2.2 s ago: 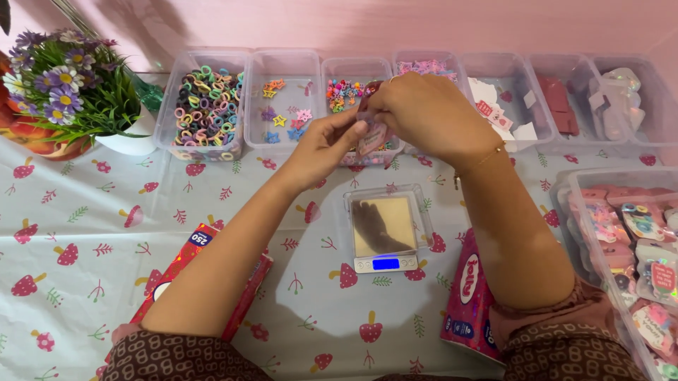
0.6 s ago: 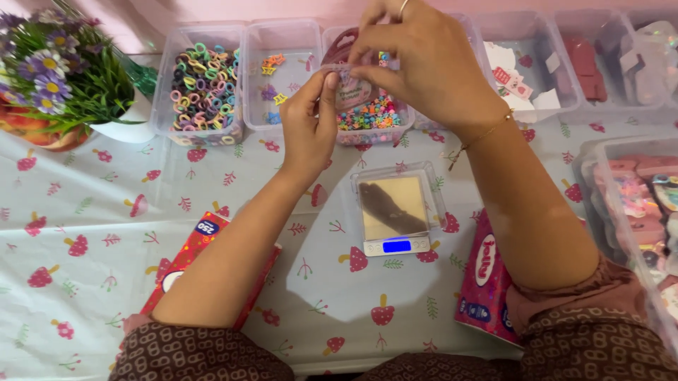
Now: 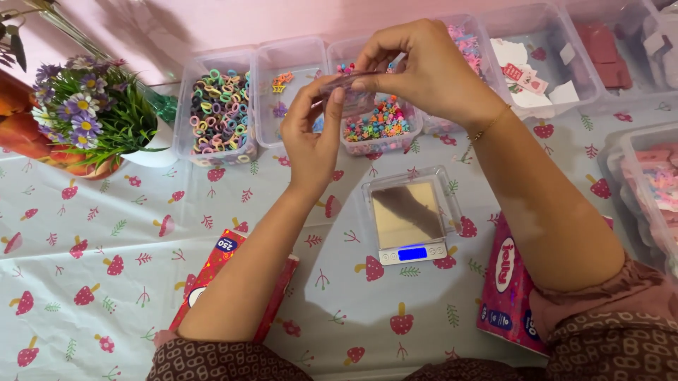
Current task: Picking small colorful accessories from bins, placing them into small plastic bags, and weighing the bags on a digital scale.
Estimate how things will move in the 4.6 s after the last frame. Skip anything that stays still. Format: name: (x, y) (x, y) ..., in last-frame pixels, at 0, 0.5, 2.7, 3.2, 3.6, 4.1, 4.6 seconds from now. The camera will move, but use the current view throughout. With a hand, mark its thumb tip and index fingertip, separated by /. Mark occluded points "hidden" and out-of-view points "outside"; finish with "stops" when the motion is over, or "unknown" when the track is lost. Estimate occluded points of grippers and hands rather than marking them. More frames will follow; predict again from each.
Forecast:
pink pouch with clear window: (353, 93) (348, 101) outside outside outside outside hidden
right hand: (350, 87)/(358, 78) (346, 90)/(353, 88) outside outside outside outside outside

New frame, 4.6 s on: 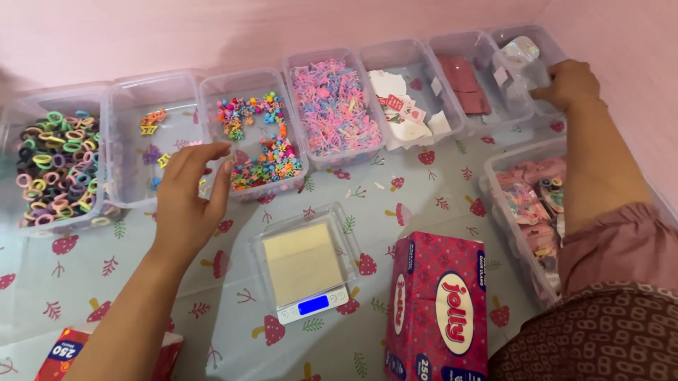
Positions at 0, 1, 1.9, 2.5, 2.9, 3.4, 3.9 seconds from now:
silver holographic pouch: (535, 77) (218, 107) (223, 156) (219, 145) (226, 142) (230, 148) (214, 147)
left hand: (227, 165)/(229, 151) (216, 143)/(226, 148) (212, 142)/(220, 158) (197, 145)/(200, 161) (216, 153)/(211, 143) (212, 148)/(217, 138) (217, 154)/(211, 149)
right hand: (534, 94)/(551, 92) (202, 123)/(215, 108) (222, 164)/(212, 148) (227, 152)/(219, 139) (235, 140)/(223, 142) (227, 142)/(217, 138) (211, 149)/(223, 141)

